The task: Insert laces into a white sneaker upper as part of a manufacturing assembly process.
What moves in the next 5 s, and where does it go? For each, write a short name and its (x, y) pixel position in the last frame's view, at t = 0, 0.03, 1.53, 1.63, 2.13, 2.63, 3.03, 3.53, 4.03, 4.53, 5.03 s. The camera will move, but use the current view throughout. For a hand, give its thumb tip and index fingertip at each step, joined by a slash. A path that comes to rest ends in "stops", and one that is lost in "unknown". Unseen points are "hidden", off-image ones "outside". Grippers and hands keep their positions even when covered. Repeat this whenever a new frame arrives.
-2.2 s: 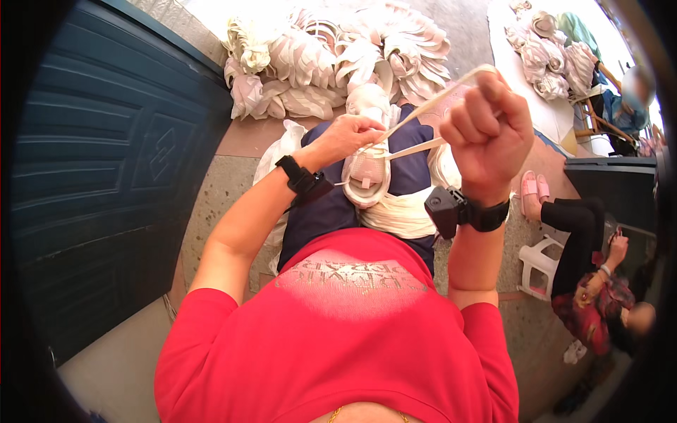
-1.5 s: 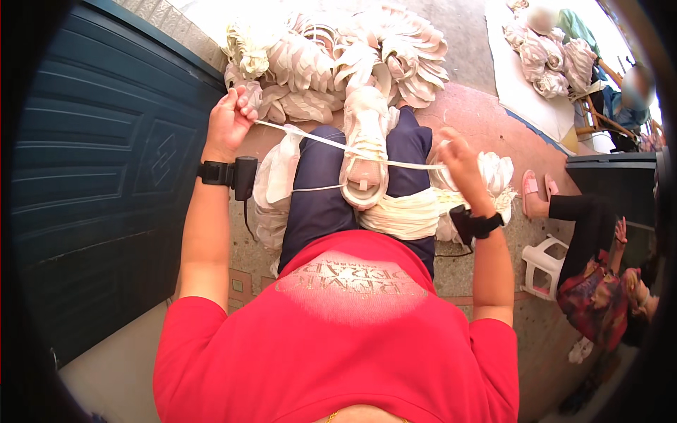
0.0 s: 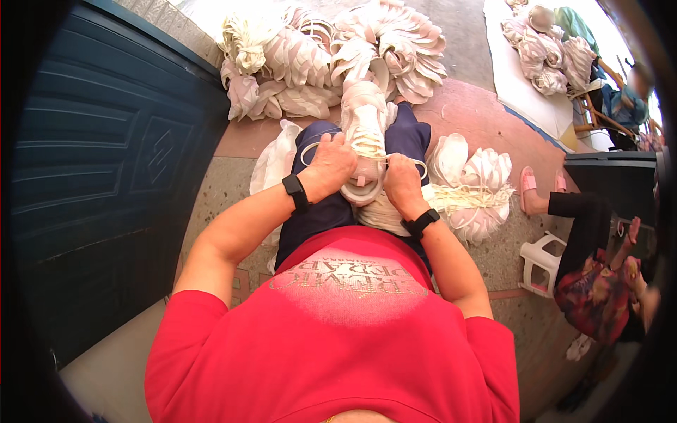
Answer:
white shoelace: (367, 150) (367, 150) (375, 140) (375, 138) (384, 153) (384, 153) (384, 153) (384, 153) (384, 153) hidden hidden
white and pink sneaker upper: (274, 161) (274, 161) (274, 161) (274, 161) (274, 161) (249, 154) (220, 147) (343, 144) (354, 158) (349, 161) (360, 155)
left hand: (345, 162)/(344, 159) (346, 162)/(344, 160) (369, 137)/(367, 136) (370, 129)/(367, 128) (272, 172)/(263, 168) (236, 162)/(234, 167) (223, 126)/(219, 133) (334, 182)/(321, 191) (288, 188)/(287, 203) (301, 190)/(288, 198) (336, 207)/(339, 190)
right hand: (392, 167)/(392, 163) (391, 167)/(391, 163) (381, 135)/(384, 135) (382, 129)/(384, 124) (422, 183)/(421, 179) (385, 205)/(392, 205) (401, 165)/(400, 172) (350, 140)/(348, 152) (350, 142)/(345, 143) (370, 134)/(353, 135) (391, 126)/(379, 126)

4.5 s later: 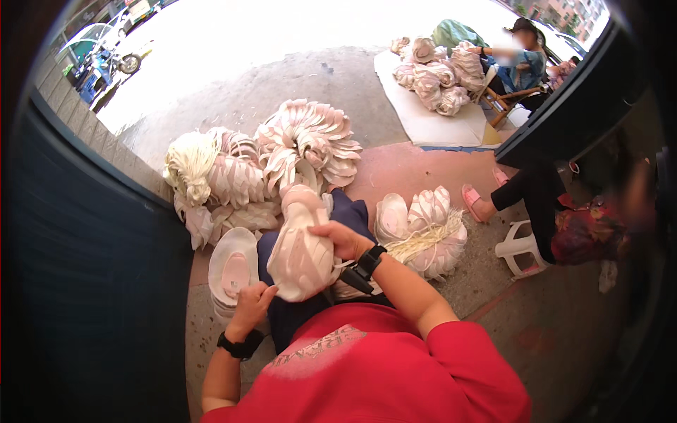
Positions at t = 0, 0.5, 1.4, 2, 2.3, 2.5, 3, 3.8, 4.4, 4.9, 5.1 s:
white and pink sneaker upper: (301, 252) (310, 244) (315, 244) (308, 239) (311, 244) (313, 246) (314, 241) (316, 249) stops
white shoelace: hidden hidden (367, 244) (362, 238) (355, 239) (352, 242) (342, 241) (328, 239) (325, 250) (312, 231) (312, 234)
left hand: (274, 288)/(266, 297) (308, 294)/(305, 279) (340, 283)/(328, 276) (340, 285)/(326, 274) (330, 286)/(322, 279) (309, 269)/(308, 268) (330, 261)/(326, 267) (314, 233)/(309, 233) (312, 231)/(309, 232) (307, 239)/(301, 230) (308, 234)/(303, 228)
right hand: (314, 226)/(301, 231) (328, 214)/(319, 217) (347, 256)/(348, 249) (338, 257)/(340, 248) (335, 262)/(337, 250) (330, 264)/(330, 254) (332, 250)/(325, 261) (328, 226)/(327, 226) (321, 227)/(323, 228) (316, 228)/(310, 226) (315, 226)/(307, 221)

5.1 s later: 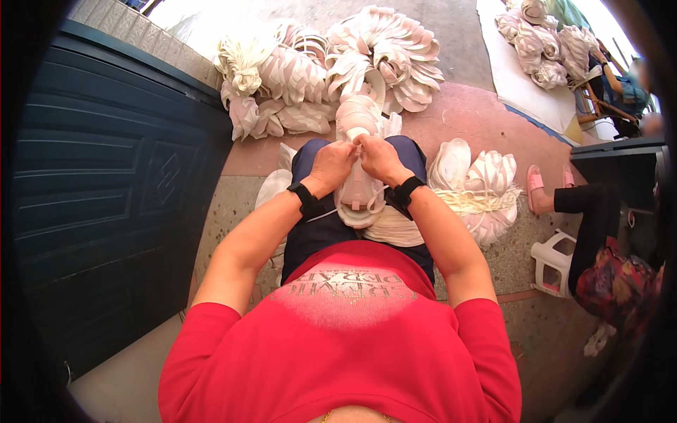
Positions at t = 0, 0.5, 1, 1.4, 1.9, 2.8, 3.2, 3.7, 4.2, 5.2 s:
white shoelace: (360, 159) (374, 161) (356, 149) (360, 156) (340, 155) (360, 156) (355, 154) (357, 155) (359, 156) (362, 159)
left hand: (355, 158)/(352, 149) (299, 130)/(298, 129) (348, 155)/(348, 151) (254, 136)/(251, 136) (108, 247)/(111, 241) (342, 157)/(342, 158) (338, 154)/(337, 153) (342, 159)/(342, 156) (351, 172)/(340, 162) (343, 166)/(351, 161)
right hand: (366, 151)/(358, 143) (389, 162)/(390, 153) (359, 145)/(356, 140) (410, 176)/(411, 166) (598, 179)/(595, 169) (382, 158)/(382, 159) (378, 159)/(379, 159) (376, 157)/(378, 159) (372, 160)/(382, 158) (377, 168)/(374, 162)

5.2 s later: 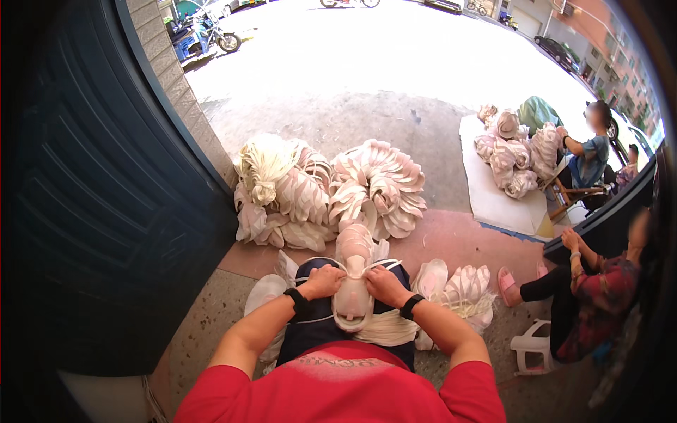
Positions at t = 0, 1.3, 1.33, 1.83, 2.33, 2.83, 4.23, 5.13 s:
white shoelace: (355, 276) (329, 261) (328, 261) (327, 261) (328, 261) (333, 260) (343, 268) (350, 274)
left hand: (339, 281)/(345, 278) (341, 282)/(343, 280) (341, 283)/(343, 281) (339, 283)/(342, 280) (339, 281)/(342, 279) (345, 275)/(346, 272) (345, 283)/(345, 269) (351, 304)/(356, 298)
right hand: (367, 284)/(365, 279) (346, 283)/(349, 284) (347, 283)/(349, 284) (349, 283)/(350, 284) (348, 282)/(349, 283) (348, 278)/(357, 279) (350, 279)/(355, 279) (367, 307)/(373, 310)

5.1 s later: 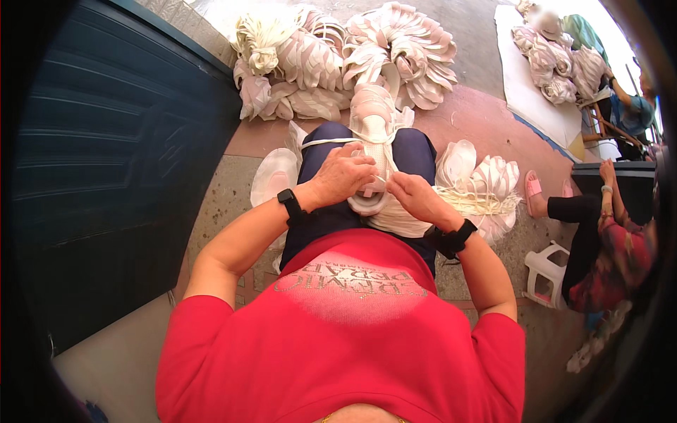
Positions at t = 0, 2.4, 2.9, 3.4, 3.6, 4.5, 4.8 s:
white shoelace: (368, 142) (451, 112) (459, 111) (459, 100) (458, 110) (405, 146) (385, 147)
left hand: (369, 179)/(375, 172) (386, 138)/(394, 133) (389, 143)/(395, 130) (390, 141)/(399, 128) (389, 139)/(400, 124) (393, 132)/(399, 127) (360, 136)/(358, 136)

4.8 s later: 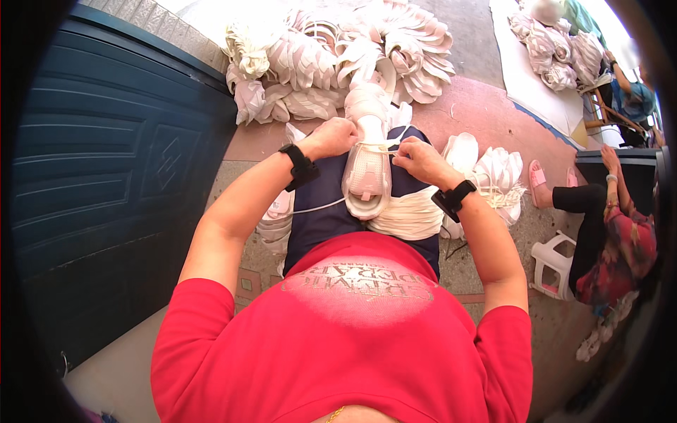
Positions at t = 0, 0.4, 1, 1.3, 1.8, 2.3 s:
white shoelace: (381, 147) (388, 151) (381, 147) (362, 137) (393, 114) (406, 101)
left hand: (354, 137)/(352, 136) (353, 140)/(353, 140) (365, 135)/(358, 140) (365, 132)/(357, 143) (364, 136)/(357, 143) (370, 133)/(370, 132)
right hand: (396, 159)/(401, 156) (336, 202)/(342, 197) (322, 211)/(328, 207) (529, 122)/(521, 115) (622, 118)/(615, 110) (631, 73)/(624, 67)

